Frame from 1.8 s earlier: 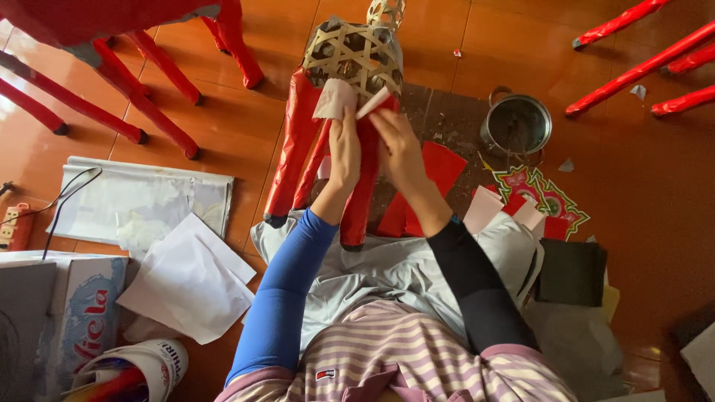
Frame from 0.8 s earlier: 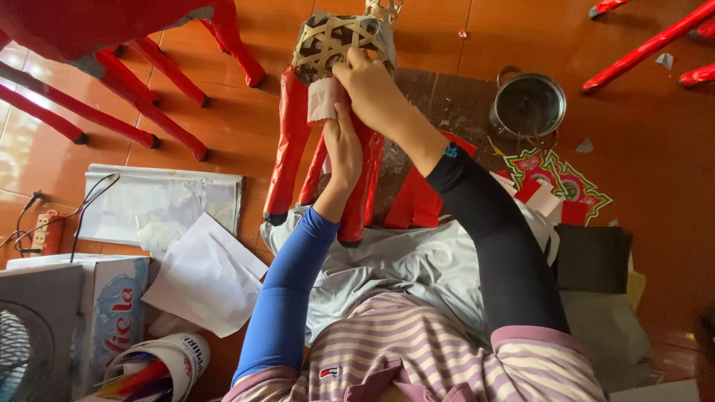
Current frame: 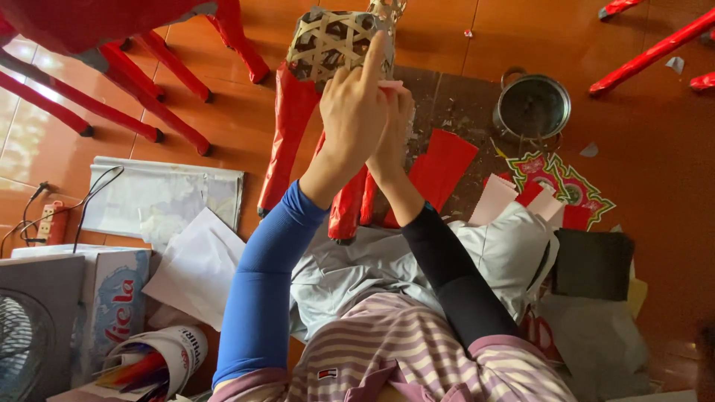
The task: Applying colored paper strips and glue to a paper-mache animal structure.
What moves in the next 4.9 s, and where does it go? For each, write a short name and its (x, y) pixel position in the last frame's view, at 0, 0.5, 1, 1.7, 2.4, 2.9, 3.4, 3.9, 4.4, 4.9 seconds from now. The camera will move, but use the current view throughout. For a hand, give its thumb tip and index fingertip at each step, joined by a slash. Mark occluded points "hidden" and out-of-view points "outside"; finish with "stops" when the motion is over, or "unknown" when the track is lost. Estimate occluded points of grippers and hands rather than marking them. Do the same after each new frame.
woven bamboo animal figure with red legs: (322, 98) (324, 97) (326, 97) (326, 98) (337, 92) (337, 89) (340, 90) (339, 91) (337, 103) (283, 105)
short red paper strip with pale back: (389, 87) (370, 90) (366, 93) (367, 99) (379, 90) (379, 89) (379, 87) (382, 93) hidden hidden
left hand: (376, 88)/(375, 33) (355, 127)/(337, 100) (365, 138)/(338, 104) (364, 144)/(331, 105) (387, 99)/(373, 87) (384, 100)/(387, 79) (384, 91)/(391, 76) (374, 90)/(382, 72) (267, 174)/(267, 152) (268, 176)/(265, 153)
right hand: (350, 108)/(369, 81) (397, 88)/(393, 84) (395, 82)/(388, 85) (426, 97)/(424, 97) (391, 101)/(391, 102) (399, 85)/(389, 90) (405, 94)/(404, 76) (395, 115)/(395, 87) (348, 223)/(355, 178) (335, 183)/(352, 147)

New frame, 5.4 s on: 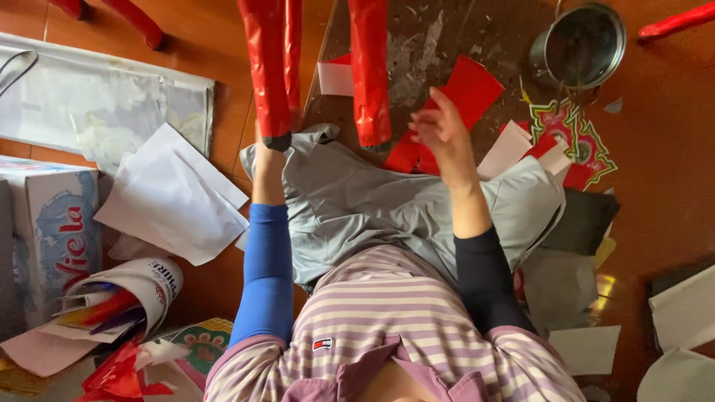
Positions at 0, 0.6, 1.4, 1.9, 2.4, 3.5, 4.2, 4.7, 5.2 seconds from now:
woven bamboo animal figure with red legs: (318, 39) (356, 29) stops
red paper strip with pale pink back: (335, 76) (335, 76) (405, 140) (395, 145) (397, 154) (386, 171) (400, 166) (398, 149) (394, 139)
stack of red and pale pink paper strips: (460, 106) (460, 106) (451, 123) (451, 124) (435, 120) (421, 124) (423, 108) (420, 140) (418, 143)
left hand: (283, 104)/(291, 96) (338, 93)/(335, 74) (404, 153)/(400, 142) (400, 155)/(399, 150) (401, 164)/(402, 153) (382, 181)/(386, 168) (403, 164)/(413, 167) (396, 161)/(399, 159) (395, 150)/(394, 139)
right hand: (423, 131)/(431, 94) (429, 175)/(421, 162) (448, 146)/(466, 147) (445, 147)/(446, 143) (426, 154)/(428, 146) (420, 149)/(416, 140) (418, 157)/(419, 150) (429, 156)/(435, 154) (425, 157)/(433, 144)

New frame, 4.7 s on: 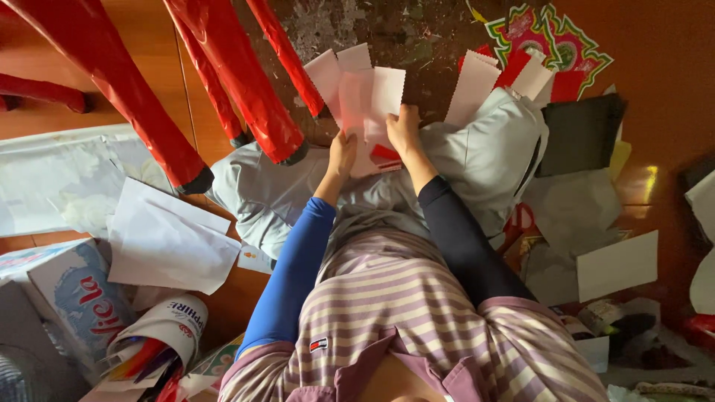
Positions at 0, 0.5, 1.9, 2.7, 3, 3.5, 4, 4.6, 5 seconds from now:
red paper strip with pale pink back: (355, 117) (344, 111) (343, 109) (401, 60) (413, 64) (366, 87) (363, 92) (356, 90) (351, 87)
stack of red and pale pink paper strips: (374, 100) (369, 109) (338, 96) (404, 43) (417, 60) stops
thin glue brush: hidden hidden hidden outside outside outside outside (354, 78) (372, 127)
left hand: (356, 133)/(359, 129) (346, 125)/(341, 113) (346, 138)/(329, 129) (386, 100)/(381, 89) (386, 87)/(383, 84) (363, 108)/(368, 111) (369, 121)/(369, 113) (364, 121)/(363, 126) (358, 119)/(363, 117)
right hand: (390, 114)/(397, 109) (384, 119)/(388, 101) (365, 109)/(380, 91) (434, 24)/outside outside (499, 29)/(509, 12) (503, 24)/(490, 23) (388, 99)/(379, 87) (406, 150)/(397, 138)

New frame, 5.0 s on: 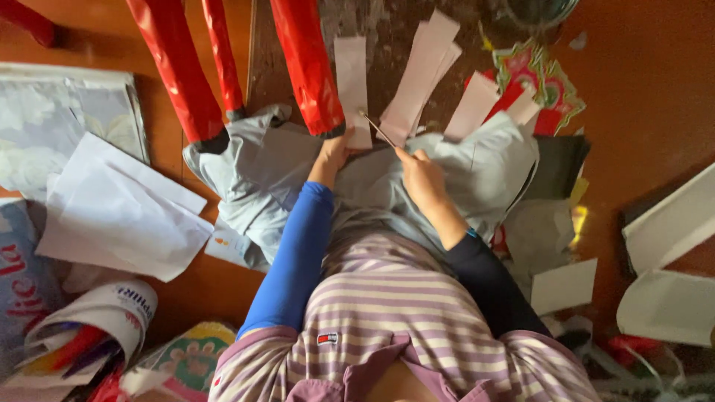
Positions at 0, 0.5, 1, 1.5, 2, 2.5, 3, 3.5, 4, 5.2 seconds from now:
woven bamboo animal figure with red legs: (240, 50) (240, 50) (240, 50) (240, 50) (240, 50) (240, 50) (240, 50) (240, 50) (240, 50) outside
red paper strip with pale pink back: (352, 92) (361, 89) (359, 89) (358, 93) (359, 93) (427, 154) outside outside outside outside
thin glue brush: (379, 130) (386, 167) (372, 64) (375, 75) outside (587, 67) stops
left hand: (355, 124)/(359, 123) (360, 120)/(361, 119) (360, 122)/(366, 124) (353, 144)/(354, 128) (356, 145)/(359, 138) (416, 150)/(415, 141) outside outside outside outside
right hand: (407, 158)/(399, 145) (410, 193)/(405, 183) (390, 112)/(381, 89) (387, 112)/(379, 91) (489, 49)/(486, 39) (430, 146)/(408, 116) outside outside outside outside

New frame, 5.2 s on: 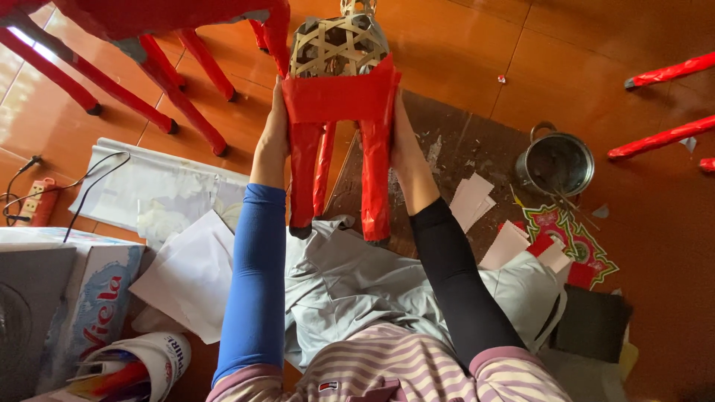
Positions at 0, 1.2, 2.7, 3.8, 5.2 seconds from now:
woven bamboo animal figure with red legs: (338, 103) (339, 191) stops
red paper strip with pale pink back: (338, 97) (342, 118) stops
red paper strip with pale pink back: hidden hidden hidden (439, 227) (401, 228)
thin glue brush: (573, 207) (573, 207) (526, 196) (500, 194) (414, 274)
left hand: (275, 82)/(307, 80) (271, 111)/(298, 105) (423, 253)/(412, 241) (414, 240)/(404, 233) (397, 255)/(403, 256)
right hand: (397, 92)/(367, 92) (412, 133)/(402, 115) (522, 225)/(530, 214) (495, 238)/(493, 233) (439, 305)/(435, 295)

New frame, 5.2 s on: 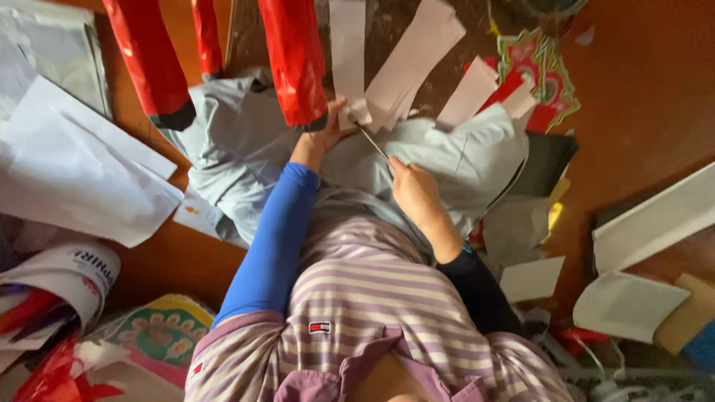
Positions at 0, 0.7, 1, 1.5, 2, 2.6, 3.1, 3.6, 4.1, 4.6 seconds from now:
woven bamboo animal figure with red legs: (218, 45) (218, 45) (218, 45) (218, 45) (218, 45) (218, 45) (218, 45) (218, 45) outside outside
red paper strip with pale pink back: (349, 58) (352, 68) (350, 63) (352, 67) (357, 68) (405, 82) outside outside outside outside
thin glue brush: (370, 137) (399, 106) (357, 38) (375, 41) (563, 6) (568, 41) stops
left hand: (346, 99)/(353, 98) (347, 99)/(361, 100) (344, 103)/(352, 110) (337, 132)/(348, 120) (353, 120)/(350, 115) (372, 116)/(372, 114) unknown
right hand: (399, 169)/(394, 156) (415, 150)/(414, 137) (372, 86)/(366, 61) (378, 90)/(374, 63) (548, 20)/(536, 13) (411, 70)/(408, 53) outside outside outside outside

